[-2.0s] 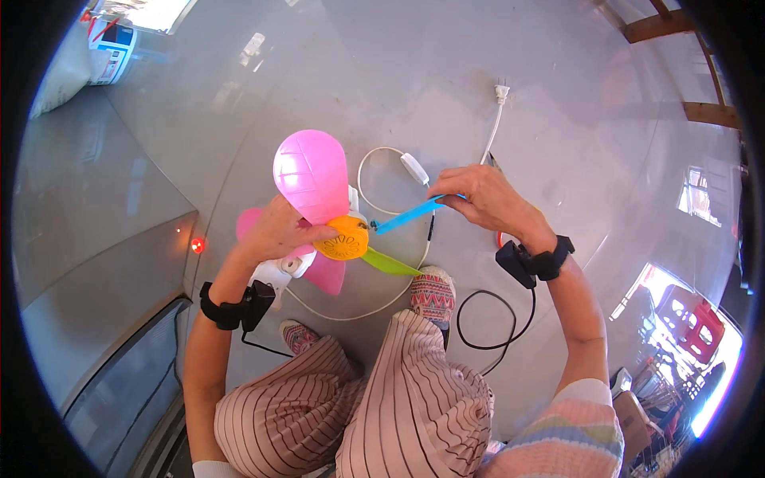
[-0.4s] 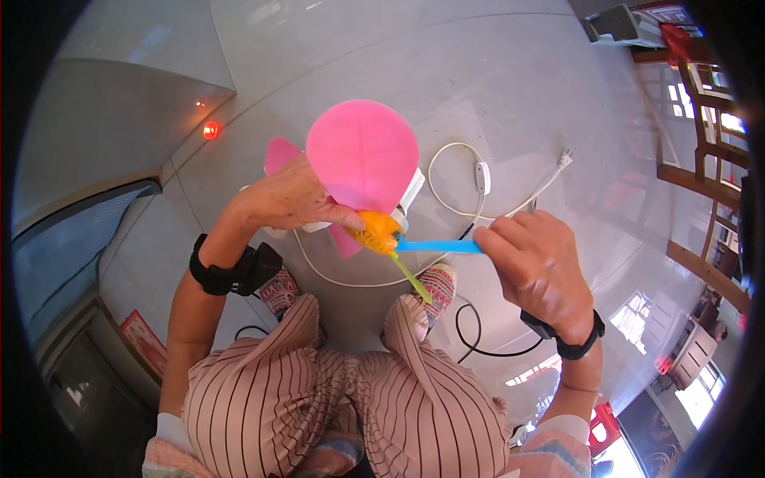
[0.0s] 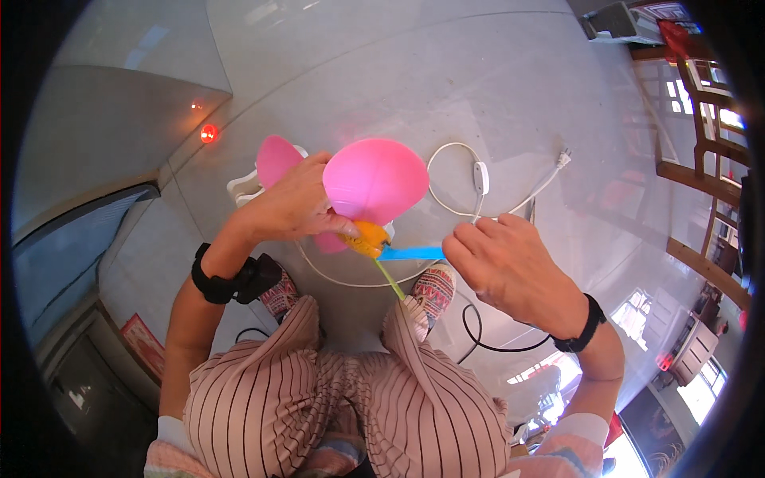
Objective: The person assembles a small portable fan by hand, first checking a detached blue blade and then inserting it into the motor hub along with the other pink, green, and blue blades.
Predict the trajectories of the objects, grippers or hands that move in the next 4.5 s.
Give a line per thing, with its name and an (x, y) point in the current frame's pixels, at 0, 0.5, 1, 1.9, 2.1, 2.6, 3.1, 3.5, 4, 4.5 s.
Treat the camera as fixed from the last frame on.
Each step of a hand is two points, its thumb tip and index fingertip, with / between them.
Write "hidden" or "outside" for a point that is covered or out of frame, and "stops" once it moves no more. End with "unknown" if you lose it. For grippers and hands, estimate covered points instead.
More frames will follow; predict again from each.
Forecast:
small fan with orange hub and pink and green blades: (366, 238) (378, 233) (379, 226) (379, 242) (378, 247) (378, 254) (376, 246) (370, 242) (362, 232) (369, 237)
blue plastic fan blade: (424, 253) (435, 233) (540, 177) (531, 175) (528, 182) (502, 169) (425, 237) (408, 234) (406, 221) (443, 244)
left hand: (355, 237)/(363, 199) (365, 224)/(377, 193) (363, 210)/(378, 185) (374, 223)/(388, 198) (369, 229)/(382, 204) (364, 237)/(377, 207) (354, 233)/(369, 211) (346, 228)/(359, 206) (332, 216)/(348, 197) (344, 223)/(358, 204)
right hand: (469, 265)/(470, 260) (485, 224)/(489, 227) (433, 221)/(443, 205) (433, 224)/(440, 214) (428, 230)/(433, 224) (424, 246)/(411, 225) (483, 243)/(482, 197) (386, 265)/(397, 207) (380, 235)/(408, 194) (448, 242)/(454, 229)

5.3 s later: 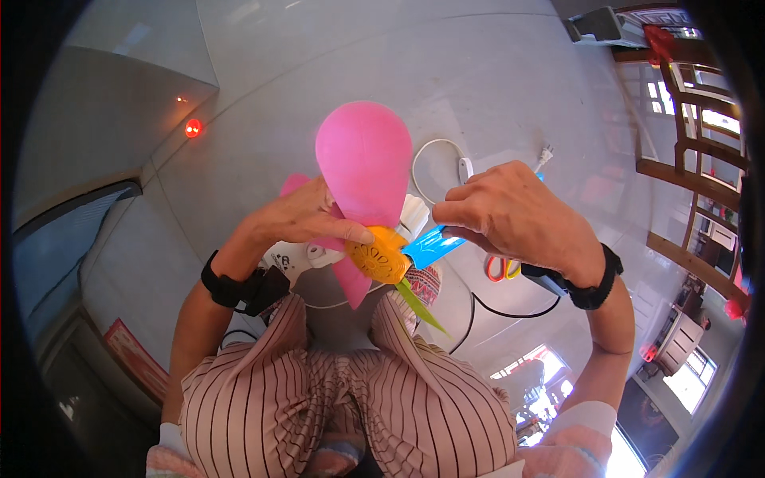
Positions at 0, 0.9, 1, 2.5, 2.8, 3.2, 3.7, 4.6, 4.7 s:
small fan with orange hub and pink and green blades: (378, 253) (363, 231) (361, 232) (362, 246) (364, 240) (350, 242) stops
blue plastic fan blade: (438, 243) (424, 209) (423, 210) (446, 200) (442, 200) (439, 205) (442, 210) (441, 220) (440, 218)
left hand: (372, 238)/(381, 210) (362, 209)/(370, 197) (360, 209)/(369, 197) (384, 225)/(375, 222) (359, 220)/(351, 195) (345, 267)/(342, 213) (354, 269)/(351, 220) stops
right hand: (455, 227)/(462, 221) (417, 205)/(404, 184) (414, 205)/(401, 184) (424, 239)/(425, 224) (401, 225)/(401, 214) (400, 227)/(402, 215) (398, 232)/(401, 221) (398, 238)/(399, 226) (398, 239)/(398, 226)

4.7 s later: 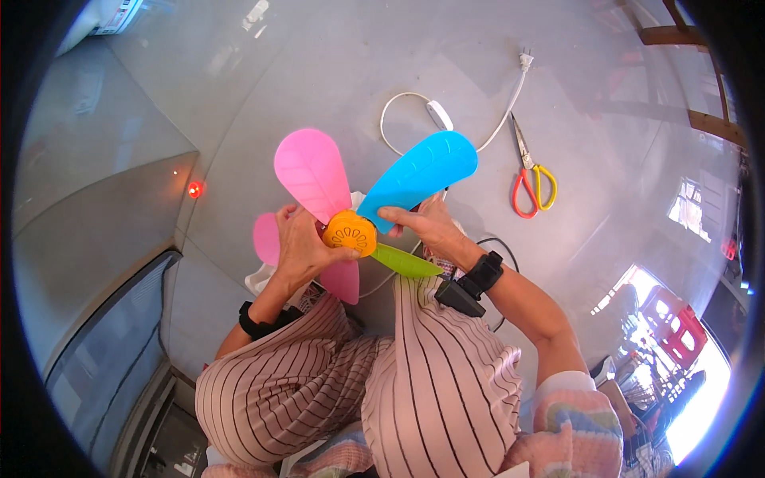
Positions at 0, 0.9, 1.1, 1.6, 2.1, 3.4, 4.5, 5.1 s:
small fan with orange hub and pink and green blades: (350, 234) (344, 228) (343, 229) (344, 228) (344, 230) (230, 286) (233, 281) (236, 275)
blue plastic fan blade: (420, 174) (417, 170) (418, 171) (421, 169) (415, 166) (255, 136) (230, 147) (225, 148)
left hand: (359, 257)/(339, 212) (352, 255)/(334, 203) (352, 256)/(335, 204) (352, 254)/(332, 201) (353, 256)/(335, 206) (244, 302)/(224, 280) (244, 290)/(223, 281) (248, 285)/(224, 273)
right hand: (381, 211)/(385, 198) (390, 199)/(388, 191) (398, 190)/(396, 183) (407, 183)/(403, 176) (394, 191)/(389, 181) (249, 158)/(255, 147) (227, 156)/(233, 153) (223, 158)/(229, 152)

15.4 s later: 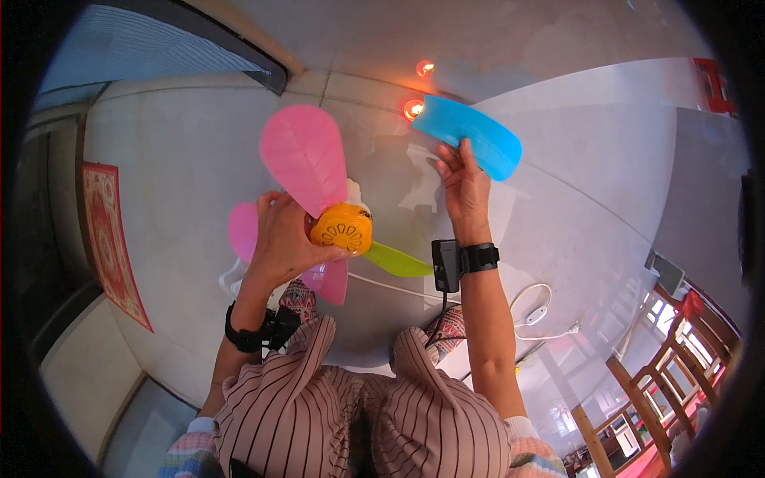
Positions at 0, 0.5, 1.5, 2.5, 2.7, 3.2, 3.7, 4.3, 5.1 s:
small fan with orange hub and pink and green blades: (342, 228) (343, 229) (342, 229) (358, 251) (355, 252) (353, 251) (355, 252) (355, 253) (352, 246)
blue plastic fan blade: (470, 133) (472, 132) (470, 129) (475, 200) (470, 204) (452, 206) (455, 203) (454, 204) (455, 192)
left hand: (344, 254)/(330, 199) (345, 255)/(330, 201) (345, 255)/(329, 199) (356, 277)/(348, 212) (354, 277)/(348, 213) (352, 277)/(342, 206) (352, 281)/(344, 209) (353, 282)/(346, 209) (355, 276)/(340, 205)
right hand: (465, 142)/(460, 136) (468, 141)/(459, 137) (465, 139)/(458, 134) (482, 209)/(476, 196) (477, 211)/(470, 199) (454, 216)/(449, 204) (456, 214)/(451, 200) (450, 216)/(446, 204) (432, 220)/(430, 194)

